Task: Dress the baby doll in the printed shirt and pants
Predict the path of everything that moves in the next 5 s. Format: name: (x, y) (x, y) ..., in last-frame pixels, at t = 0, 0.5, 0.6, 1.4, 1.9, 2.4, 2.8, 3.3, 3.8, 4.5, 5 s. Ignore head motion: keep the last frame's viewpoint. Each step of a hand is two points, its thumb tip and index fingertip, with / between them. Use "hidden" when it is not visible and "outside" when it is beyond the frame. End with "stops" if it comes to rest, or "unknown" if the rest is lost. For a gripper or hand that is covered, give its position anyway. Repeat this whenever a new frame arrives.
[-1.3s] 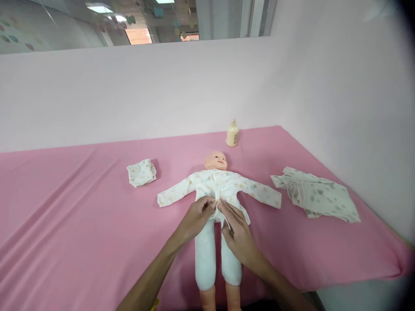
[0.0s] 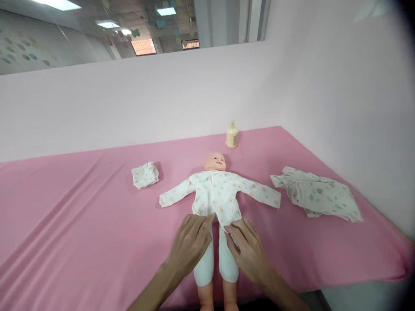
printed baby shirt: (217, 194) (216, 198) (217, 198) (216, 189) (215, 183) (215, 184) (215, 183) (216, 180) (214, 183) stops
green-patterned white garment: (318, 194) (318, 194) (318, 194) (318, 194) (318, 194) (318, 194) (318, 194) (318, 189) (330, 168) (333, 186) (318, 192)
left hand: (205, 228)/(215, 217) (188, 228)/(189, 211) (188, 226)/(192, 212) (188, 199)/(191, 199) (195, 178)/(192, 184) (188, 199)/(189, 202) (187, 188)/(188, 188) (195, 177)/(191, 174) (303, 210)/(288, 180) (346, 218)/(350, 212) (249, 174)/(254, 172)
right hand: (231, 234)/(225, 229) (249, 226)/(246, 229) (246, 229)/(248, 237) (239, 198)/(239, 203) (238, 182)/(241, 186) (238, 202)/(242, 209) (240, 200)/(244, 202) (307, 199)/(308, 196) (366, 155)/(358, 163) (354, 177)/(351, 167) (304, 207)/(297, 198)

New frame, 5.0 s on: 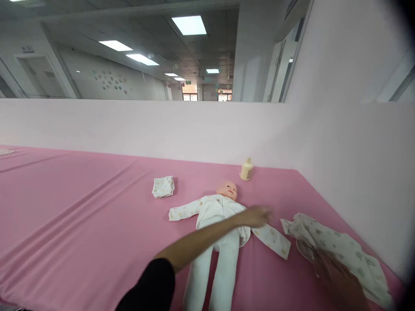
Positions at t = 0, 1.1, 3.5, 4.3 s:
printed baby pants: (163, 187) (175, 178) hidden (228, 256)
green-patterned white garment: (337, 253) (330, 258) hidden hidden
left hand: (259, 207)/(264, 208) (174, 178)/(174, 183) unknown
right hand: (319, 266)/(311, 253) (268, 277)/(262, 250) unknown

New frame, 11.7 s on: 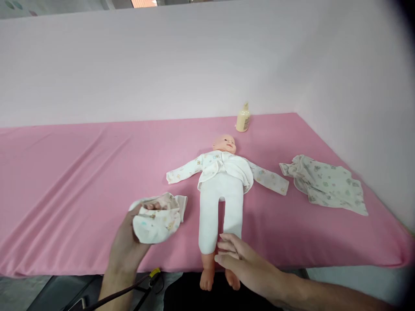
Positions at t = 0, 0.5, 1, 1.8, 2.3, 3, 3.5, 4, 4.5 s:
baby doll: (222, 192) (219, 195) (213, 191) (213, 191) (211, 192) (209, 194) (213, 189) stops
printed baby pants: hidden (171, 238) (166, 294) (174, 292) (176, 282) (174, 280) (172, 274) (175, 268) (181, 257)
right hand: (218, 251)/(216, 238) (195, 242)/(196, 238) (185, 226)/(186, 228) (185, 230)/(191, 222) (178, 245)/(184, 230) (166, 307)/(175, 280) outside/(164, 283) (178, 285)/(169, 277) (191, 257)/(189, 253)

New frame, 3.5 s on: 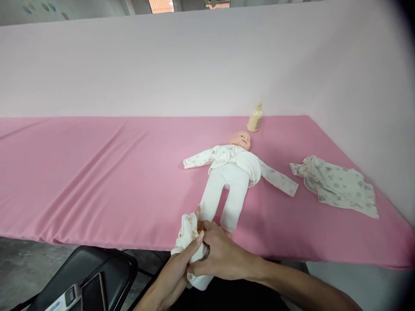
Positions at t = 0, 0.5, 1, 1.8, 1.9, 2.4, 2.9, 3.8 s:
printed baby pants: (193, 247) (195, 242) (199, 234) (200, 239) (200, 238) (198, 230) (202, 222) (202, 212)
left hand: (204, 235)/(204, 223) (204, 236)/(204, 224) (203, 234)/(203, 219) (190, 230)/(201, 230) (191, 226)/(200, 227) (184, 218)/(181, 215) (196, 225)/(186, 207) (187, 214)/(181, 202)
right hand: (191, 275)/(187, 252) (200, 254)/(192, 247) (208, 235)/(207, 232) (211, 235)/(209, 225) (210, 237)/(206, 222) (207, 229)/(203, 215) (204, 220)/(209, 210) (209, 186)/(215, 183)

